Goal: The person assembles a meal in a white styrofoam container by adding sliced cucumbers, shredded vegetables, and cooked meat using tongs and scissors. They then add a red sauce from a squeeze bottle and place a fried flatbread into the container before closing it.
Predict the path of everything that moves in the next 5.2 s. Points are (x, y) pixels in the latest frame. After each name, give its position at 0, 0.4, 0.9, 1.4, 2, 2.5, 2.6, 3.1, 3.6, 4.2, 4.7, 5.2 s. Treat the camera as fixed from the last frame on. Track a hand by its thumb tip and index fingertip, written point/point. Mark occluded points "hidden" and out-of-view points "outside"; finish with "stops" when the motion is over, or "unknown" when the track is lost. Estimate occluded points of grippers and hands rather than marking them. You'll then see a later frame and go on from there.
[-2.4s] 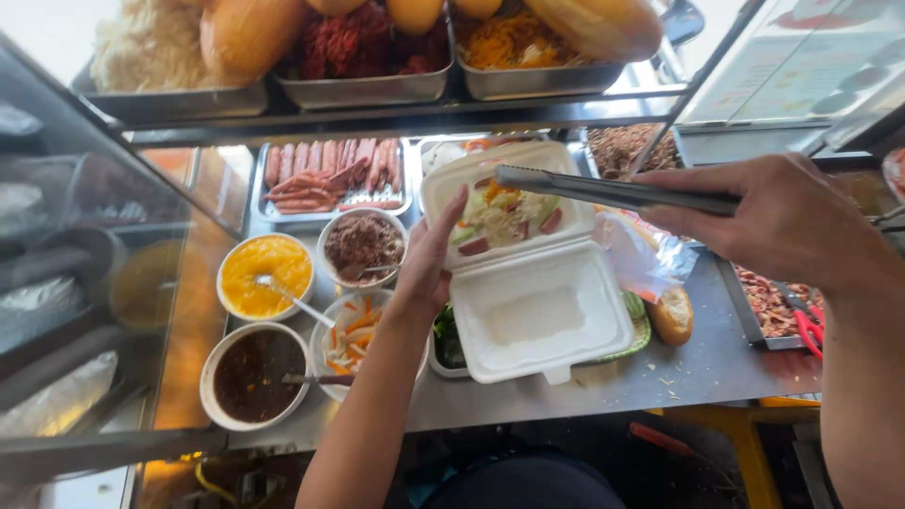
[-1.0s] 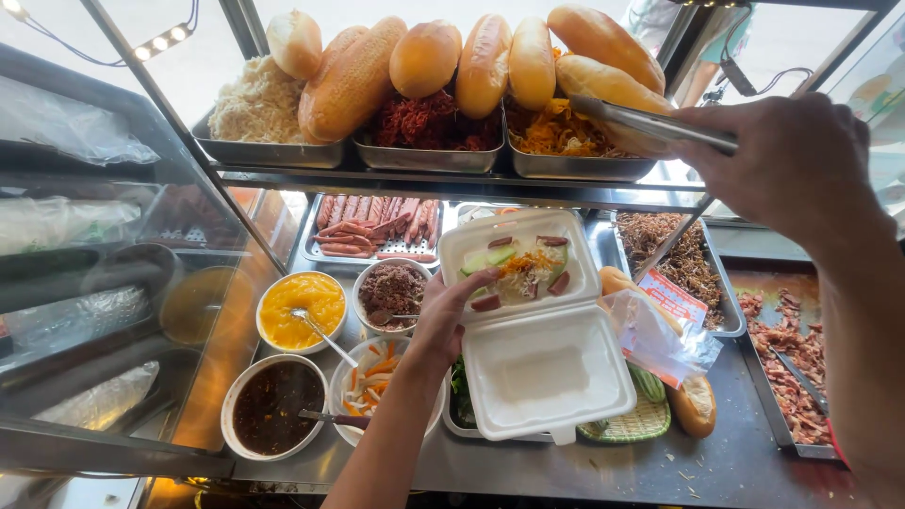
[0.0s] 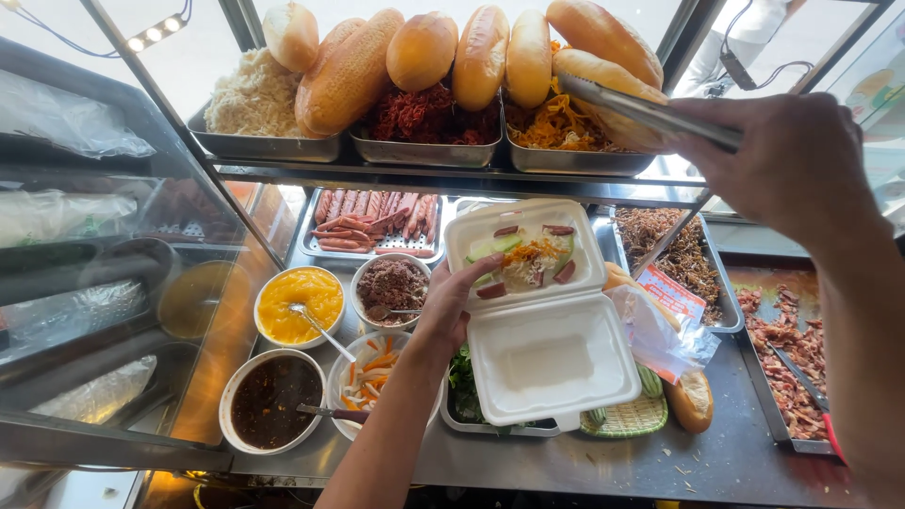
white styrofoam clamshell container: (537, 308) (529, 302) (521, 309) (526, 305) (532, 299) (544, 294) (545, 293) (550, 290) (551, 288) (523, 312) (500, 307) (477, 300)
metal tongs: (656, 115) (654, 193) (631, 228) (626, 139) (648, 126) (664, 105) (666, 104) (667, 100) (673, 95) (610, 240) (600, 189) (530, 108)
pinch of orange shredded topping: hidden hidden hidden hidden hidden (559, 100) (561, 98) (561, 95) (564, 89) (502, 257) (488, 256) (458, 247)
left hand: (501, 259)/(488, 243) (486, 249)/(474, 239) (478, 256)/(471, 245) (480, 254)/(473, 243) (488, 249)/(475, 240) (501, 239)/(486, 231) (500, 239)/(483, 232) (506, 236)/(482, 231) (507, 234)/(482, 230) (463, 242)/(473, 243) (448, 249)/(450, 243) (419, 246)/(421, 242)
right hand: (675, 138)/(678, 95) (684, 215)/(677, 174) (659, 261)/(641, 213) (648, 152)/(648, 116) (669, 142)/(672, 109) (691, 125)/(697, 95) (694, 124)/(701, 94) (695, 114)/(699, 84) (700, 117)/(697, 91) (647, 263)/(629, 219) (628, 217)/(618, 172) (555, 129)/(553, 84)

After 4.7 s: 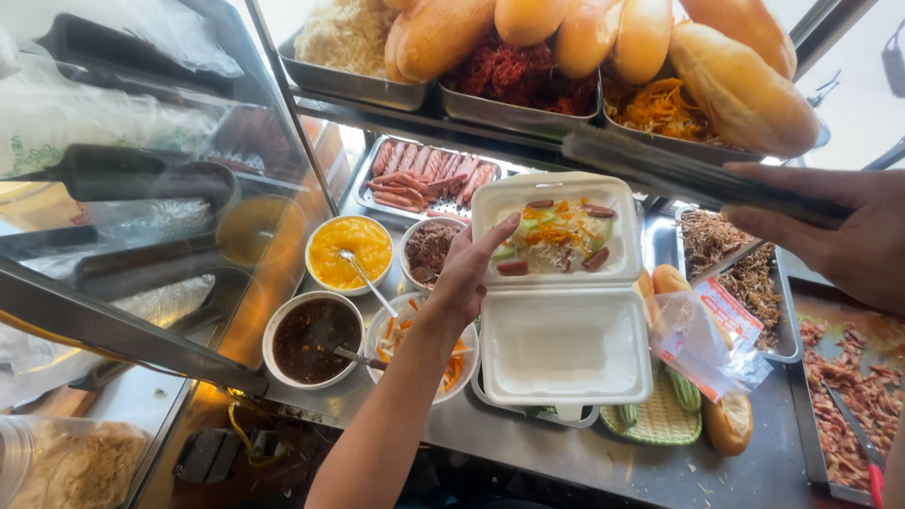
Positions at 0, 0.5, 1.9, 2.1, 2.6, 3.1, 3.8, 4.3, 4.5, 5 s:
white styrofoam clamshell container: (560, 287) (537, 276) (553, 241) (557, 243) (564, 252) (571, 252) (561, 249) (553, 260) (552, 265) (556, 272)
metal tongs: (704, 180) (642, 79) (671, 107) (682, 101) (698, 107) (676, 93) (695, 143) (689, 223) (696, 211) (669, 228)
pinch of red shredded jerky: hidden hidden hidden hidden (582, 86) (570, 68) (547, 115) (545, 201) (553, 198) (537, 222)
pinch of orange shredded topping: (557, 232) (527, 218) (543, 181) (548, 183) (556, 193) (563, 193) (550, 192) hidden hidden hidden
left hand: (519, 217)/(518, 213) (490, 210)/(488, 207) (502, 174)/(490, 171) (506, 176)/(491, 174) (516, 184)/(504, 179) (523, 185)/(512, 179) (499, 166)/(496, 178) (519, 209)/(501, 194) (516, 214)/(496, 201) (514, 217)/(504, 210)
right hand: (732, 215)/(729, 164) (667, 106)/(675, 55) (691, 136)/(703, 92) (700, 136)/(716, 88) (715, 140)/(736, 96) (691, 125)/(713, 81) (724, 175)/(729, 131) (718, 253)/(714, 208) (722, 251)/(723, 200) (693, 271)/(689, 205)

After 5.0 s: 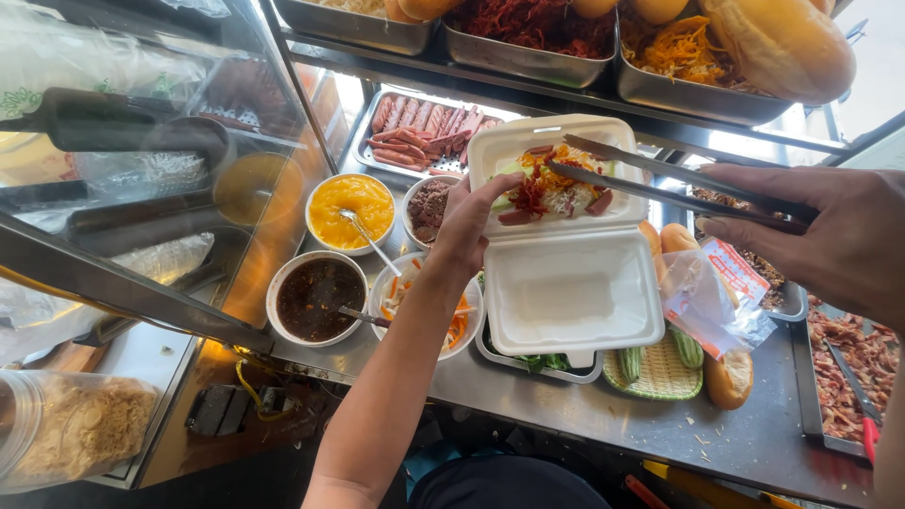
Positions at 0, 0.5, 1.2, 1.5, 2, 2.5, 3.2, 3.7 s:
white styrofoam clamshell container: (563, 233) (555, 239) (553, 233) (556, 234) (543, 233) (543, 234) (548, 259) (688, 352)
metal tongs: (686, 185) (660, 207) (660, 214) (677, 188) (695, 188) (722, 152) (720, 98) (873, 368)
pinch of red shredded jerky: (544, 181) (535, 194) (523, 181) (536, 165) (539, 167) (535, 180) (538, 206) (710, 309)
left hand: (520, 176)/(509, 169) (511, 175)/(495, 174) (522, 187)/(507, 169) (520, 188)/(507, 170) (505, 174)/(496, 163) (519, 198)/(499, 172) (483, 179)/(498, 182) (662, 292)/(646, 274)
right hand: (708, 231)/(708, 160) (692, 245)/(688, 181) (692, 243)/(685, 195) (708, 225)/(708, 174) (733, 229)/(730, 175) (757, 199)/(759, 147) (734, 158)/(763, 102) (847, 425)/(854, 376)

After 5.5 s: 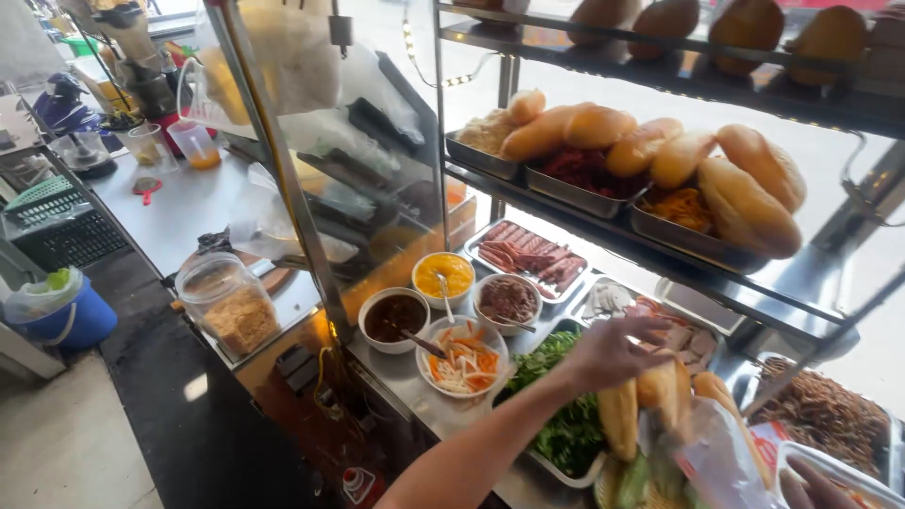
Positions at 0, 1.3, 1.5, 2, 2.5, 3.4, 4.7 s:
white styrofoam clamshell container: (834, 484) outside stops
clear plastic jar of dried shrimp: hidden outside (503, 43) (581, 435) outside outside outside
round pinkish jar lid: hidden hidden hidden (657, 499) outside (657, 487) (657, 487)
left hand: (671, 361)/(674, 324) outside (529, 6)/outside (554, 489)/(596, 385) outside outside (567, 466)/(605, 507)
right hand: (752, 468)/(755, 446) (621, 394)/(639, 371) (620, 359)/(643, 330) (550, 453)/(631, 368) outside outside outside

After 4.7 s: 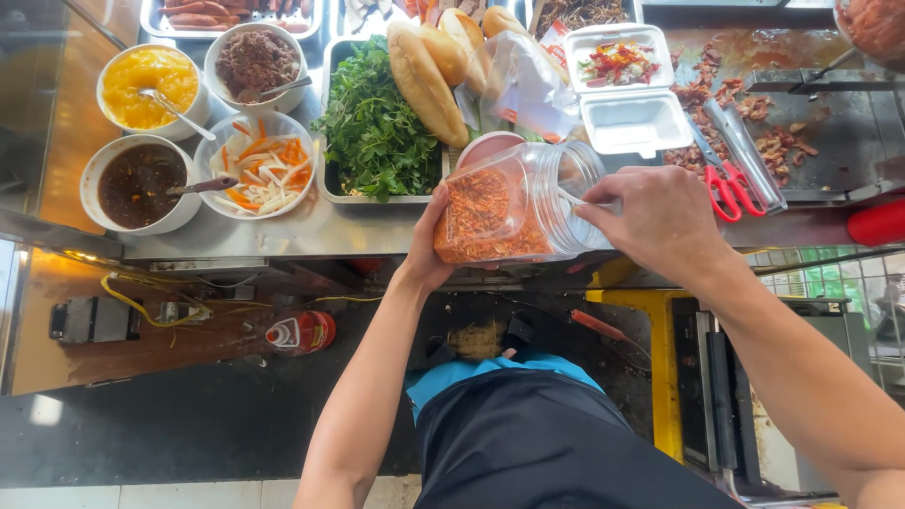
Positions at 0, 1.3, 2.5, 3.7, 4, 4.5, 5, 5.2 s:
clear plastic jar of dried shrimp: (516, 206) (568, 129) (552, 138) (580, 138) (571, 134) (557, 131) (554, 139) (554, 143)
small white plastic spoon: (568, 198) (644, 81) (670, 49) (639, 111) (642, 78) (645, 68) (644, 38) (653, 43)
left hand: (440, 177)/(487, 185) (515, 130)/(536, 130) (502, 139)/(519, 143) (517, 128)/(534, 125) (510, 133)/(540, 134) (501, 130)/(531, 133) (503, 138)/(527, 143) (502, 140)/(530, 143)
right hand: (581, 208)/(586, 199) (668, 62)/(667, 82) (681, 51)/(682, 52) (661, 113)/(655, 117) (673, 66)/(667, 75) (677, 47)/(674, 63) (656, 46)/(656, 44) (659, 58)/(660, 52)

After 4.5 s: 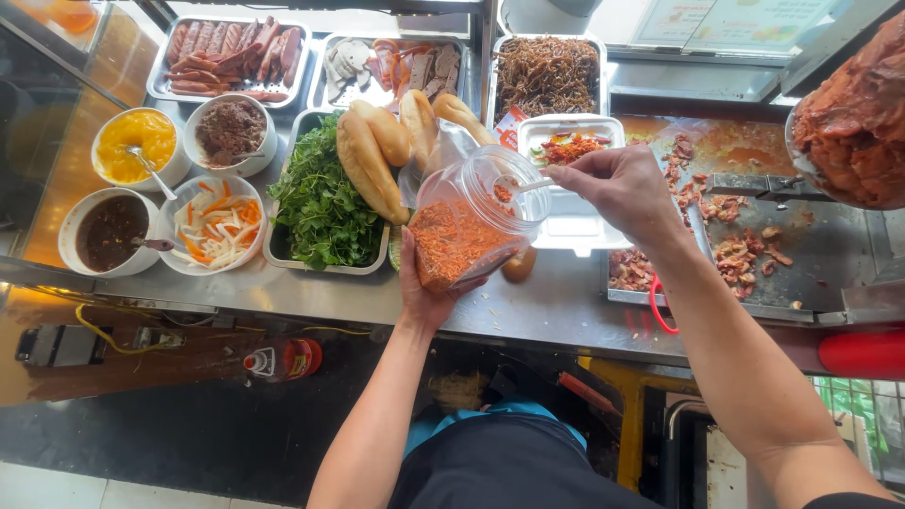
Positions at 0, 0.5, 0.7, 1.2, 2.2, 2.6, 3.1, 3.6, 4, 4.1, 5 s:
metal tongs: (697, 229) (697, 229) (697, 229) (697, 229) (697, 229) (697, 229) (697, 229) (697, 229) (697, 229) (697, 229) (751, 350)
clear plastic jar of dried shrimp: (472, 222) (466, 231) (463, 235) (478, 257) (143, 220) outside outside outside hidden hidden hidden
small white plastic spoon: (523, 187) (576, 135) (591, 138) (486, 245) (87, 201) outside hidden hidden hidden hidden hidden
left hand: (401, 223)/(451, 220) (396, 233)/(444, 229) (392, 236)/(443, 231) (404, 254)/(465, 244) (40, 233)/(144, 202) outside outside (34, 168)/(57, 152) (286, 157)/(336, 134) (346, 201)/(394, 175) (658, 432)/(658, 429)
right hand: (550, 172)/(555, 183) (587, 144)/(589, 142) (597, 153)/(599, 148) (566, 153)/(551, 134) (4, 237)/outside outside unknown

